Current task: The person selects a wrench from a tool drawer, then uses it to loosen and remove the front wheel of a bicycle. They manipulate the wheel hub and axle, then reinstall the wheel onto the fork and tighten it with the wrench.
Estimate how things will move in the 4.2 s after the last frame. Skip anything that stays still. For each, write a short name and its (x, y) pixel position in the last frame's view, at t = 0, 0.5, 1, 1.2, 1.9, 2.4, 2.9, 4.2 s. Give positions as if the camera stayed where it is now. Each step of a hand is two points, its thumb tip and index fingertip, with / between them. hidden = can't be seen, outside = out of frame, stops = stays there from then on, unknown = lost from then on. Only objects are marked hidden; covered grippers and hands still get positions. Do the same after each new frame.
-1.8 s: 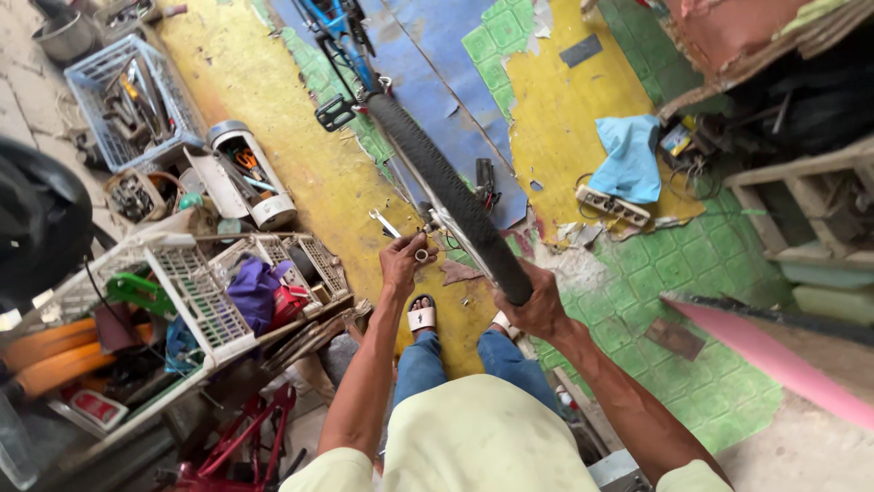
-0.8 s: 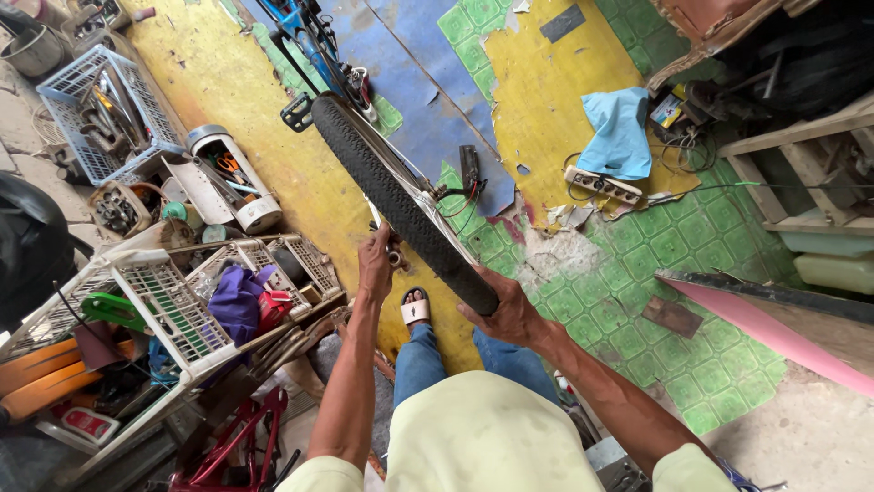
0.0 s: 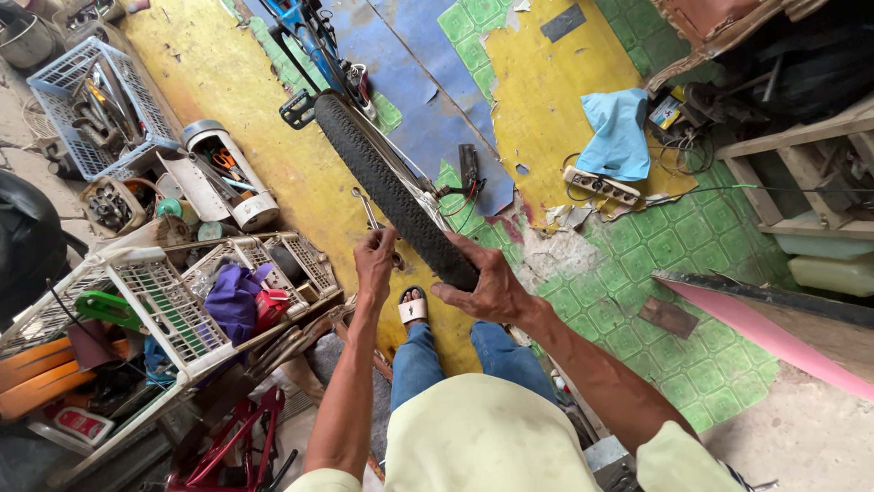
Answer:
bicycle wheel with black tire and white rim: (399, 195) (406, 199) (411, 210) (411, 210) (411, 210) (416, 199) stops
metal wrench: (373, 223) (377, 225) (318, 208) (476, 245) (481, 192) (461, 177) (464, 181) (451, 169)
left hand: (392, 220)/(399, 236) (385, 218)/(400, 232) (368, 259)/(358, 251) (464, 304)/(469, 289) (394, 249)/(386, 242) (400, 218)/(404, 222) (395, 210)/(409, 225) (401, 212)/(411, 224)
right hand: (438, 290)/(440, 240) (454, 309)/(452, 255) (510, 239)/(504, 205) (497, 269)/(483, 233) (462, 207)/(466, 196) (436, 188)/(442, 187) (438, 186)/(443, 188) (439, 178)/(445, 175)

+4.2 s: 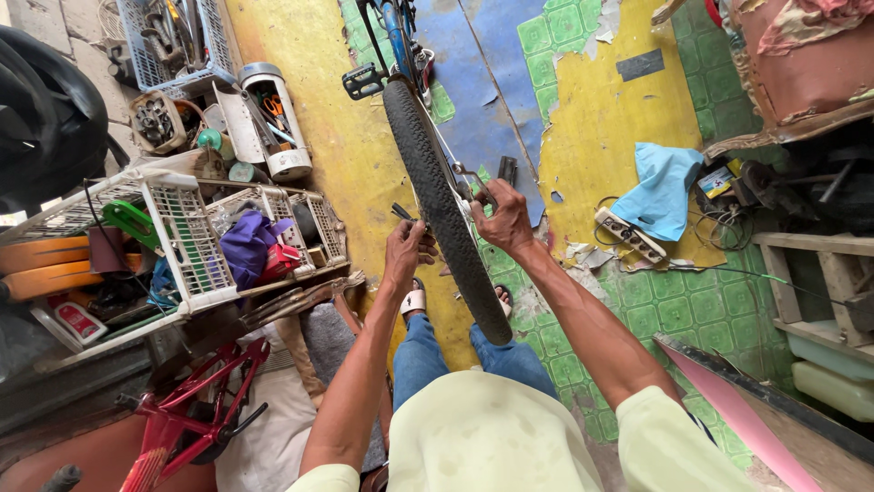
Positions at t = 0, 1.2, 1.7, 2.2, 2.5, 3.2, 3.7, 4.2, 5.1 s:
metal wrench: (483, 189) (483, 187) (485, 194) (498, 277) (495, 298) (514, 266) (510, 210) (487, 186) (480, 215)
left hand: (423, 214)/(429, 228) (423, 214)/(430, 227) (425, 216)/(428, 229) (428, 220)/(426, 221) (425, 221)/(426, 223) (429, 220)/(427, 224) (428, 219)/(426, 223) (431, 218)/(426, 223) (423, 195)/(437, 207)
right hand: (469, 194)/(476, 192) (470, 201)/(480, 195) (472, 200)/(481, 193) (477, 305)/(483, 261) (467, 303)/(483, 267) (496, 285)/(496, 253) (486, 214)/(493, 205) (473, 198)/(484, 195) (444, 259)/(464, 224)

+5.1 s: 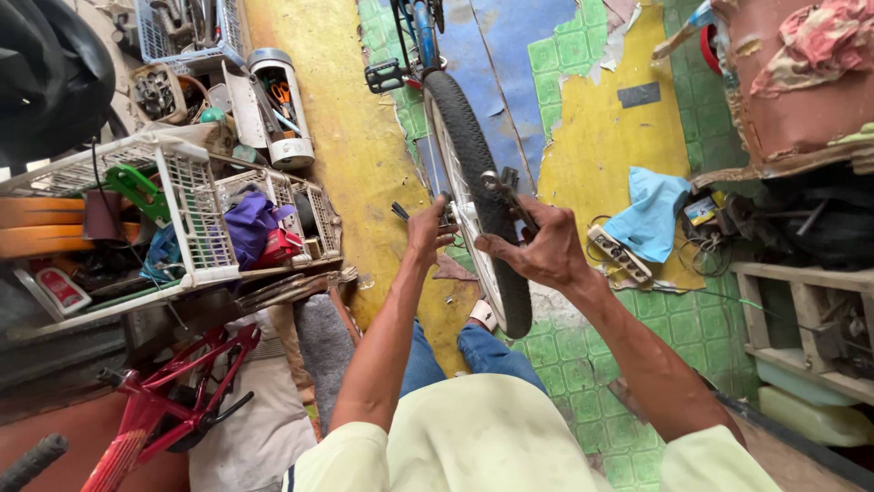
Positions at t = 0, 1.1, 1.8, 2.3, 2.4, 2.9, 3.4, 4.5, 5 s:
metal wrench: (513, 205) (524, 213) (566, 184) (514, 184) (515, 180) (517, 152) (494, 178) (494, 168) (497, 166)
left hand: (444, 187)/(455, 201) (447, 183)/(447, 200) (514, 213)/(481, 192) (516, 205)/(483, 189) (516, 204)/(483, 189) (517, 205)/(483, 190) (520, 207)/(488, 191) (523, 217)/(494, 198) (523, 219)/(502, 211)
right hand: (476, 245)/(495, 213) (482, 246)/(496, 231) (539, 203)/(531, 192) (498, 196)/(503, 213) (497, 196)/(502, 210) (503, 159)/(498, 169) (482, 171)/(478, 187) (467, 165)/(467, 172) (465, 173)/(467, 177)

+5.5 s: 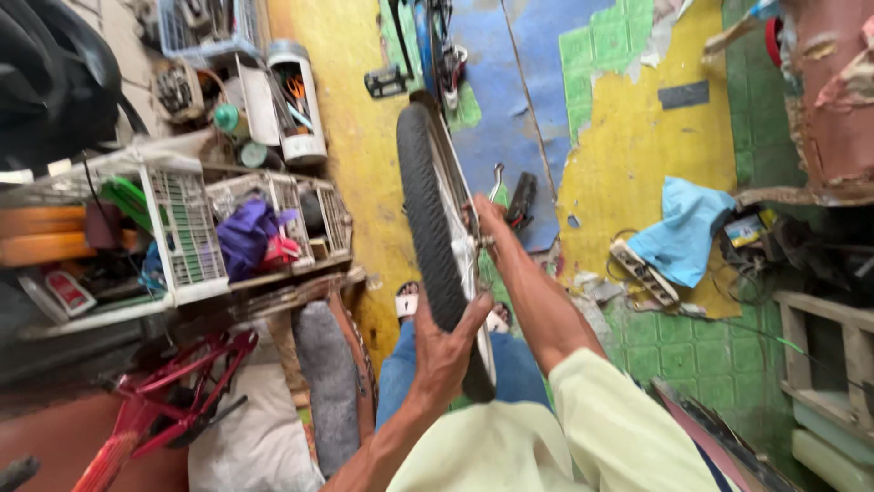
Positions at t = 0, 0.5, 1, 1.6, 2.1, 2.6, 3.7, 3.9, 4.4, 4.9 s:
bicycle wheel with black tire and white rim: (447, 250) (444, 250) (404, 252) (404, 252) (404, 252) (404, 252) (434, 244) (437, 244) (467, 231) (475, 231)
metal wrench: (494, 187) (490, 196) (570, 290) outside outside hidden hidden hidden hidden hidden
left hand: (487, 300)/(467, 277) (482, 313)/(461, 293) (441, 334)/(385, 291) outside outside outside/(413, 491) (417, 285)/(434, 293) (395, 231)/(410, 250) (436, 193)/(441, 201) (443, 200)/(444, 202)
right hand: (466, 195)/(460, 201) (472, 194)/(470, 207) (568, 296)/(556, 307) outside outside outside (447, 336)/(473, 302) (438, 322)/(467, 308) (428, 326)/(448, 286) (438, 329)/(452, 293)

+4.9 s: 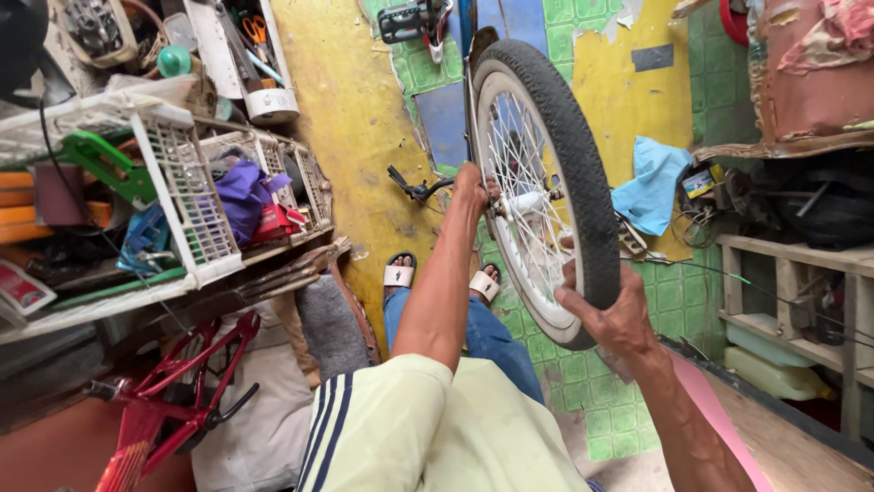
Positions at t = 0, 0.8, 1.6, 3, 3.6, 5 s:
bicycle wheel with black tire and white rim: (542, 195) (543, 196) (505, 188) (530, 203) (518, 191) (542, 184)
left hand: (482, 166)/(486, 168) (479, 159)/(483, 161) (484, 155)/(491, 153) (480, 170)/(483, 167) (480, 164)/(479, 165) (392, 153)/(404, 141)
right hand: (560, 296)/(568, 258) (559, 300)/(566, 276) (537, 314)/(545, 288) (547, 314)/(557, 275) (530, 313)/(543, 279) (544, 310)/(553, 266)

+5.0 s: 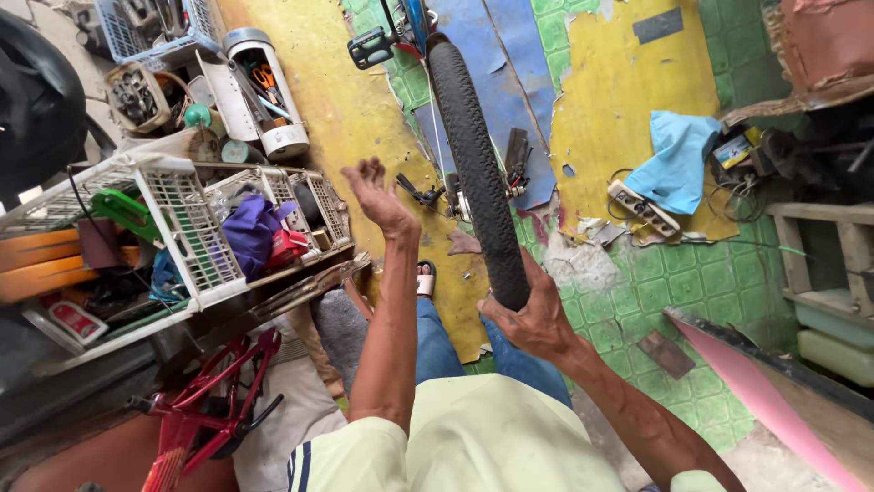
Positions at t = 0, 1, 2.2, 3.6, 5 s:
bicycle wheel with black tire and white rim: (478, 178) (645, 330) outside outside outside
left hand: (346, 169)/(364, 156) (517, 286)/(511, 257) outside outside outside
right hand: (484, 300)/(493, 255) outside/(690, 426) outside outside outside

